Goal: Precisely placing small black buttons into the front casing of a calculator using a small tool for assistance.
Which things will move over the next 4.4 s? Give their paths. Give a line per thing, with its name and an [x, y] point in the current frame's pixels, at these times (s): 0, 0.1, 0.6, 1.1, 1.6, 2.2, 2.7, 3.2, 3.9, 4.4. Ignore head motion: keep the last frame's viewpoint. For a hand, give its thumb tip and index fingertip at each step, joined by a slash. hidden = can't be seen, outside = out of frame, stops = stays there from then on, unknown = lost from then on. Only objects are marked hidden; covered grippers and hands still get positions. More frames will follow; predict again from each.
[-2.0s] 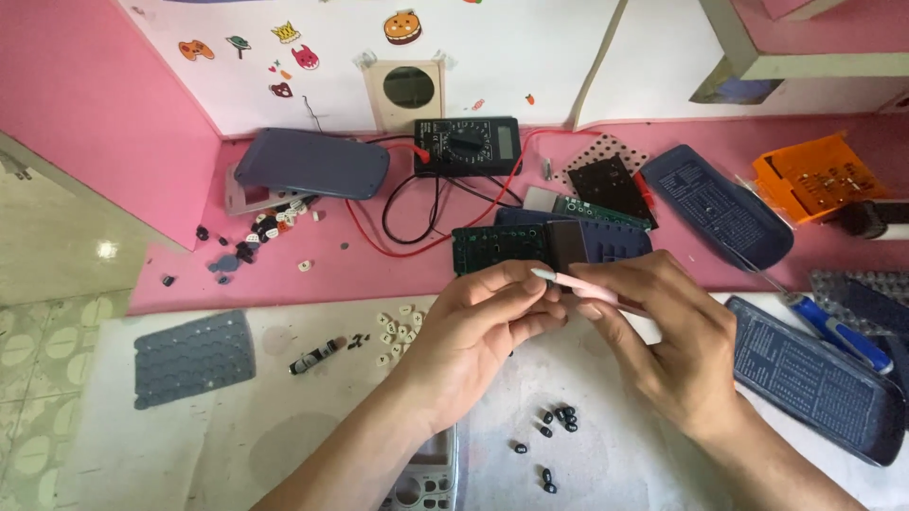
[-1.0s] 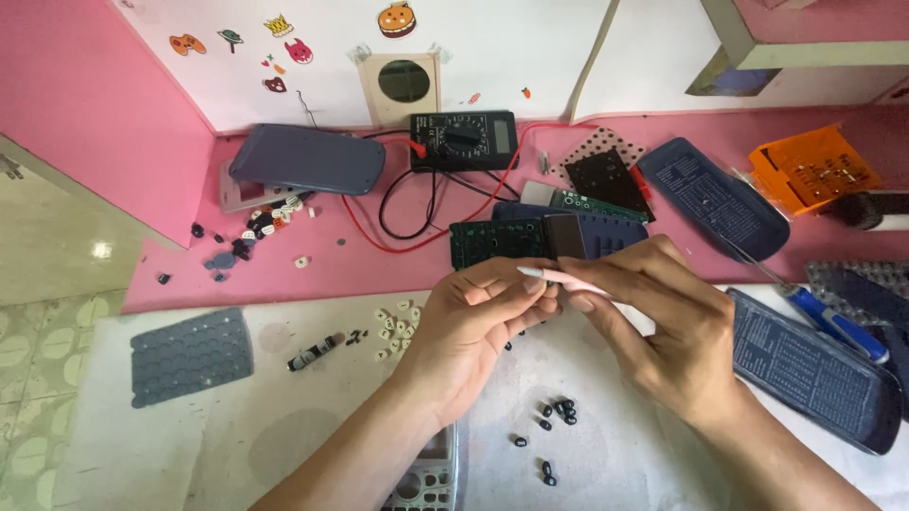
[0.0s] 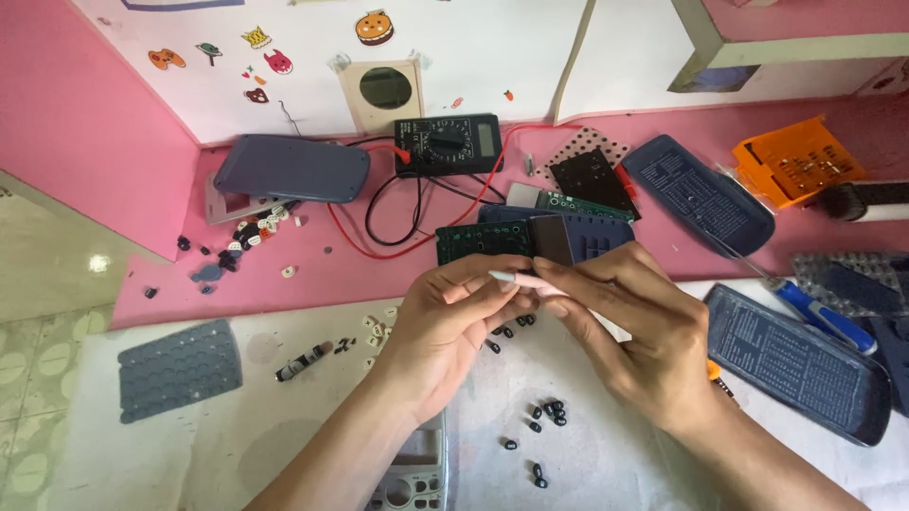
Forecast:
pink craft knife: [544, 285] [547, 276] [556, 301] [584, 274] [557, 290] [551, 284] [568, 273] [621, 323] [577, 288] [561, 288]
small black button: [525, 290] [527, 282] [531, 296] [531, 282] [531, 292] [529, 286] [535, 291] [546, 305] [534, 283] [539, 292]
left hand: [512, 288]/[525, 272] [514, 287]/[521, 288] [525, 303]/[543, 278] [517, 286]/[532, 275] [517, 287]/[517, 247] [517, 282]/[504, 251] [524, 288]/[514, 254] [540, 301]/[528, 288] [524, 284]/[533, 292] [528, 293]/[549, 292]
right hand: [552, 306]/[549, 265] [551, 295]/[552, 255] [564, 318]/[558, 275] [582, 286]/[576, 250] [560, 306]/[551, 270] [560, 299]/[549, 267] [570, 284]/[562, 256] [558, 310]/[560, 297] [609, 293]/[591, 289] [578, 295]/[573, 287]

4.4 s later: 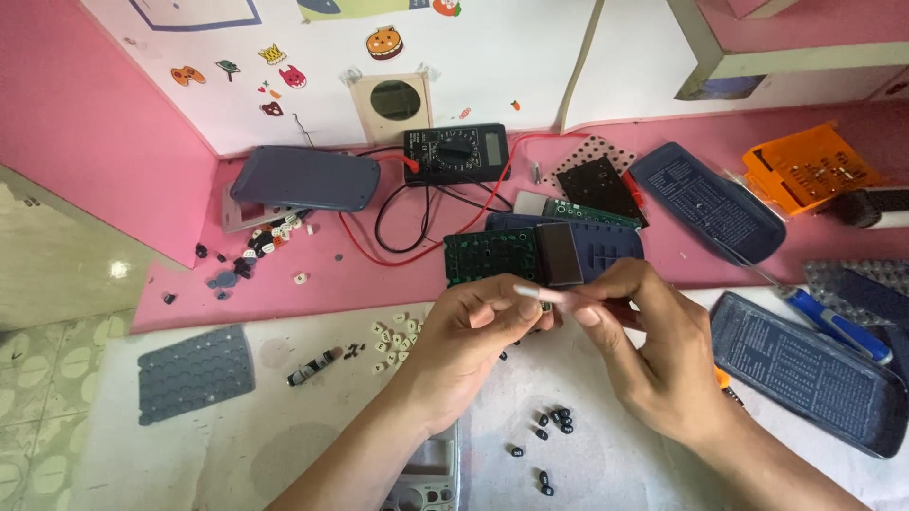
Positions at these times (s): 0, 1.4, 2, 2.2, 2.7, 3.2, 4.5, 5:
pink craft knife: [568, 301] [569, 292] [576, 300] [578, 301] [567, 314] [571, 306] [569, 309] [563, 320]
small black button: [545, 305] [538, 288] [545, 295] [542, 298] [537, 303] [544, 299] [543, 307] [544, 315]
left hand: [535, 307]/[556, 305] [530, 294]/[535, 301] [529, 300]/[527, 303] [529, 302]/[538, 263] [524, 303]/[533, 315] [536, 310]/[550, 297] [538, 315]/[553, 311] [536, 317]/[545, 321]
right hand: [584, 308]/[580, 300] [577, 305]/[587, 301] [592, 314]/[591, 311] [597, 318]/[596, 312] [577, 328]/[582, 316] [578, 322]/[589, 312] [580, 326]/[590, 328] [575, 335]/[579, 332]

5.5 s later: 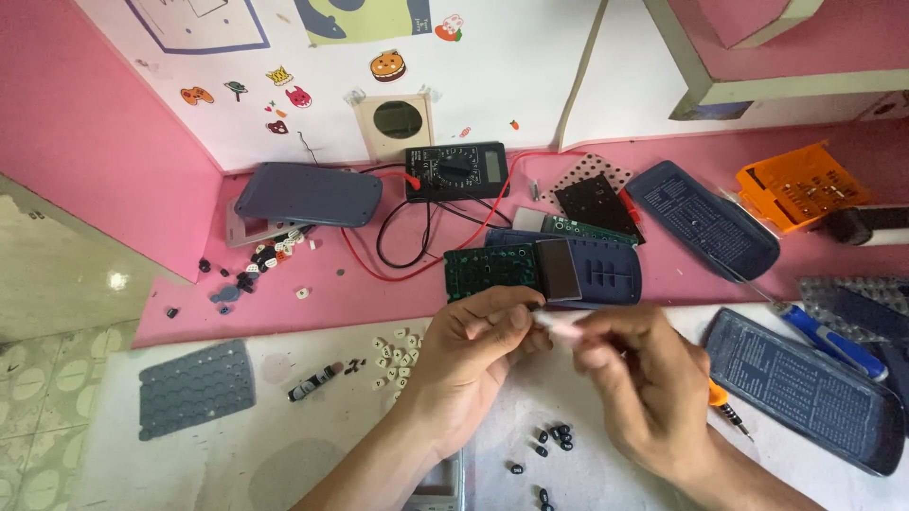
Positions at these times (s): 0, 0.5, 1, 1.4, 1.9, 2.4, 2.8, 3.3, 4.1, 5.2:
pink craft knife: [571, 329] [620, 366] [552, 358] [559, 352] [563, 411] [590, 372] [626, 353] [602, 328] [571, 327] [567, 323]
small black button: [534, 315] [560, 338] [524, 368] stops
small black button: hidden hidden [553, 431] [553, 431] [553, 431] [556, 386] [559, 346] [548, 336] [548, 320] [546, 312]
left hand: [524, 317]/[541, 303] [553, 338]/[563, 342] [476, 268]/[481, 273] [477, 267]/[480, 276] [475, 268]/[475, 279] [499, 299]/[504, 297] [550, 353]/[555, 358] [540, 341]/[550, 339] [539, 324]/[545, 318] [534, 311]/[543, 310]
right hand: [595, 349]/[589, 334] [565, 345]/[566, 323] [531, 372]/[526, 364] [535, 373]/[541, 360] [557, 452]/[548, 432] [553, 401]/[555, 393] [564, 356]/[571, 339] [591, 352]/[579, 323] [562, 342]/[554, 328] [555, 341]/[567, 329]

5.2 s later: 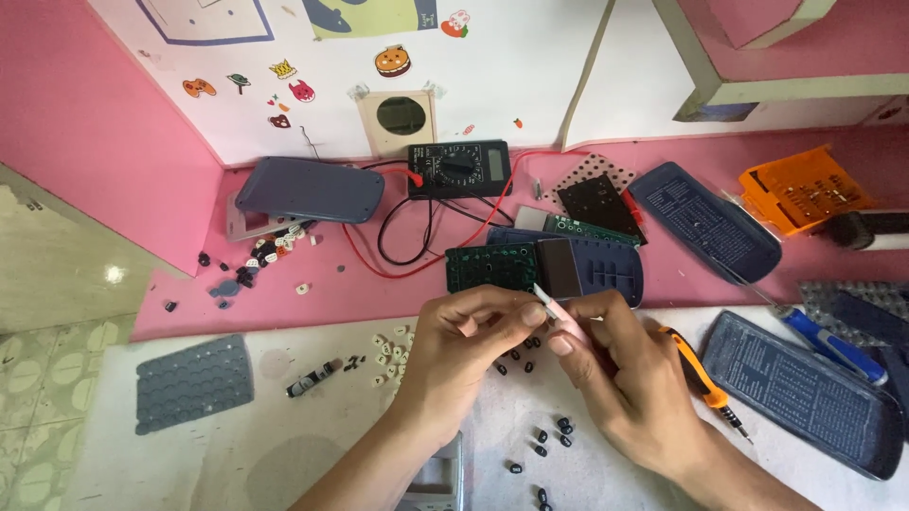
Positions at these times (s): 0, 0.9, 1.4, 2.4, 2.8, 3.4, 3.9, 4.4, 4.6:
small black button: [550, 314] [546, 314] [544, 311] [546, 312] [550, 314] [544, 314] [531, 303] [541, 311] [537, 313]
left hand: [538, 312]/[547, 311] [534, 311]/[543, 309] [533, 310]/[541, 310] [540, 313]/[548, 303] [541, 314]/[551, 306] [534, 315]/[546, 311] [518, 305]/[514, 304] [530, 313]/[523, 314] [524, 313]/[522, 316]
right hand: [559, 343]/[571, 331] [554, 345]/[569, 335] [551, 338]/[571, 332] [551, 338]/[559, 338] [552, 333]/[569, 337] [561, 336]/[569, 310] [565, 327]/[573, 293] [555, 328]/[557, 302] [554, 335]/[558, 302]

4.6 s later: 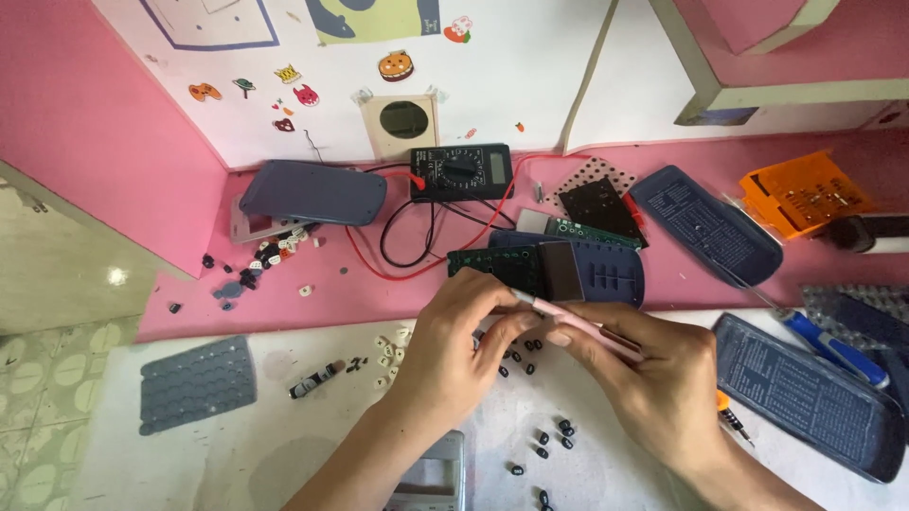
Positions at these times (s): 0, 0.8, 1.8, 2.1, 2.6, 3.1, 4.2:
pink craft knife: [574, 321] [579, 320] [565, 312] [572, 295] [612, 331] [610, 324] [572, 317]
small black button: [541, 317] [549, 307] [544, 293] [542, 294] [559, 324] [546, 315] [545, 306]
left hand: [528, 316]/[526, 319] [541, 315]/[545, 305] [530, 303]/[543, 301] [529, 304]/[538, 303] [547, 322]/[560, 338] [536, 318]/[540, 321] [533, 308]/[535, 311]
right hand: [558, 338]/[561, 306] [567, 336]/[575, 321] [559, 335]/[564, 323] [565, 321]/[572, 309] [558, 340]/[560, 316] [577, 339]/[569, 290] [566, 336]/[574, 318]

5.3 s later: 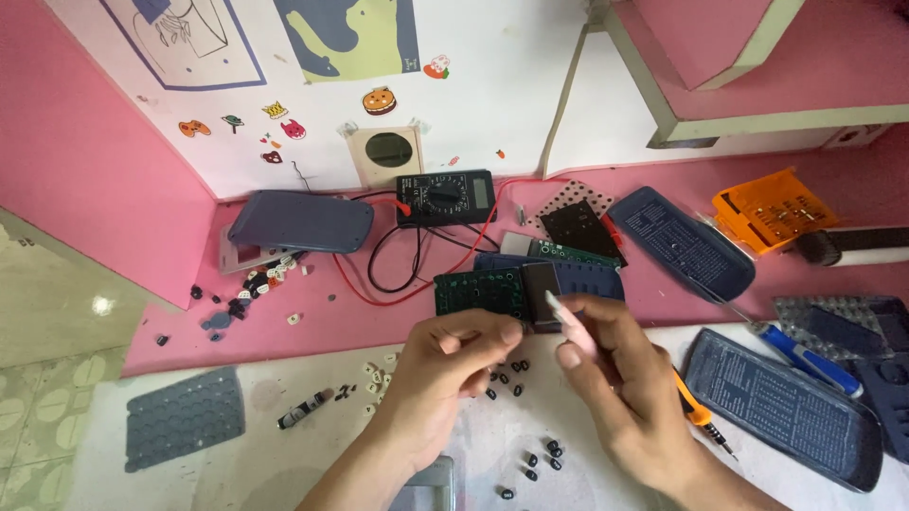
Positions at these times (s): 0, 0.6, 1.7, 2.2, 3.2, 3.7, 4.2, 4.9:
pink craft knife: [579, 335] [544, 339] [580, 354] [544, 351] [563, 389] [567, 432] [607, 370] [604, 369]
small black button: [525, 328] [522, 321] [525, 355] [510, 369] [508, 371] [508, 371] [508, 371] hidden
small black button: [552, 446] [552, 446] [552, 446] [552, 446] [552, 446] [545, 448] [542, 373] [535, 356]
left hand: [515, 333]/[521, 338] [510, 323]/[517, 328] [521, 348]/[520, 361] [452, 296]/[468, 302] [465, 305]/[465, 300] [483, 317]/[479, 321] [506, 341]/[515, 339] [531, 357]/[542, 355]
right hand: [565, 353]/[562, 309] [538, 364]/[561, 320] [528, 367]/[529, 344] [515, 363]/[502, 337] [535, 414]/[524, 408] [553, 448]/[533, 456] [543, 383]/[537, 367] [538, 384]/[545, 321]

